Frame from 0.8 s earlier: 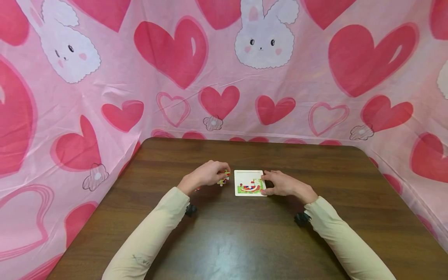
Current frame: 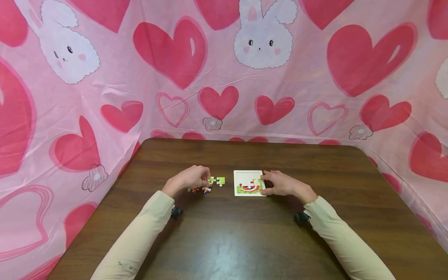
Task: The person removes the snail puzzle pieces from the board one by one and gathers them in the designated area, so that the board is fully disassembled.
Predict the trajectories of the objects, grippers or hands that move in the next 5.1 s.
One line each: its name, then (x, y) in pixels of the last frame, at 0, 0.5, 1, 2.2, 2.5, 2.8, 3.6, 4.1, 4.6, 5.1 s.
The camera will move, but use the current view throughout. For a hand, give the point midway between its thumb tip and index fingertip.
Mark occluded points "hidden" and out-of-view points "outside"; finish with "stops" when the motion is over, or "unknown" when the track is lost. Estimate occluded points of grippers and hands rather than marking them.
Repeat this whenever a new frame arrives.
green and white edge puzzle piece: (257, 183) (257, 183) (257, 183) (257, 183) (257, 183) (257, 183) (257, 182) (257, 181) (246, 179) (229, 181)
left hand: (208, 185) (208, 182) (221, 178) (254, 183) (255, 185) (256, 184) (255, 181) (254, 182) (242, 177) (225, 180)

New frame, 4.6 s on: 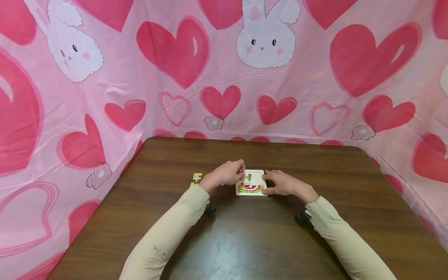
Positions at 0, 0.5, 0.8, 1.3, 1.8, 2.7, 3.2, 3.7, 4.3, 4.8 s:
green and white edge puzzle piece: (247, 178) (231, 180) (226, 185) (224, 189) stops
left hand: (243, 176) (227, 179) (222, 183) (219, 187) (219, 183) (242, 182) (244, 187) (244, 190) (246, 186) (248, 183)

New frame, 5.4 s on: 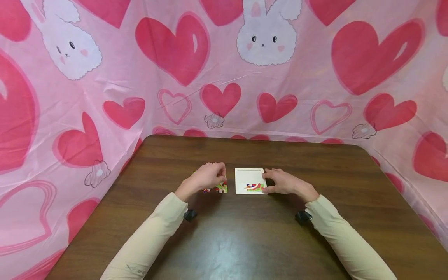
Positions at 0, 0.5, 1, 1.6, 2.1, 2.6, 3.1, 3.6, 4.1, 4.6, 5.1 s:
green corner puzzle piece with snail body: (221, 183) (199, 190) (190, 194) stops
left hand: (223, 181) (201, 185) (192, 189) (193, 184) (210, 182) (233, 183) (248, 186) (251, 190) (252, 190) (254, 188) (257, 188)

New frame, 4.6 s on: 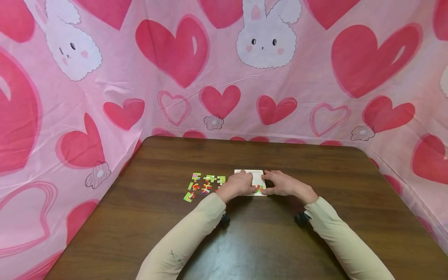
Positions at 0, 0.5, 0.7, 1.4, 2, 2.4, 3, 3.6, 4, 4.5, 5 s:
red striped snail shell puzzle piece: (252, 188) (252, 187) (251, 187) (249, 187) (229, 191) (215, 197) (205, 200) stops
left hand: (253, 190) (256, 190) (256, 190) (250, 186) (232, 188) (218, 196) (207, 198) (224, 190) (240, 186) (255, 186) (257, 192)

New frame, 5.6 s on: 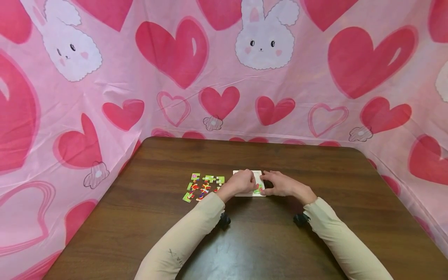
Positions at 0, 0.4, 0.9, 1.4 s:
green corner puzzle piece with snail tail: (258, 189) (254, 188) (237, 189) (220, 199)
left hand: (253, 189) (250, 187) (234, 188) (217, 198)

